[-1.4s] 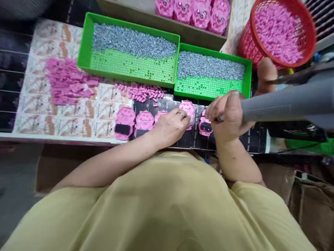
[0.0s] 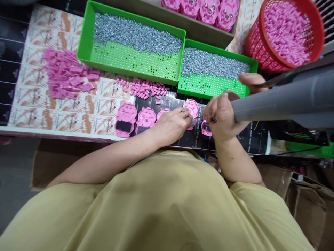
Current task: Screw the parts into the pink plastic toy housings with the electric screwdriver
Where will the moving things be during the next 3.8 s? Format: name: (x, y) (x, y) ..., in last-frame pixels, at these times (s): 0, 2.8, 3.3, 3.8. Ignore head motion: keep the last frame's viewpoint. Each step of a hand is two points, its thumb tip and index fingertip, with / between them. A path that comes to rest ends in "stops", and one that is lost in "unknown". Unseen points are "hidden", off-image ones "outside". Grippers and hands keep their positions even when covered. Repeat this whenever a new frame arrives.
grey electric screwdriver: hidden (270, 35) (276, 73) (285, 129)
left hand: (189, 123)/(190, 120) (188, 117)/(190, 116) (190, 116)/(183, 117) (192, 122)/(184, 121)

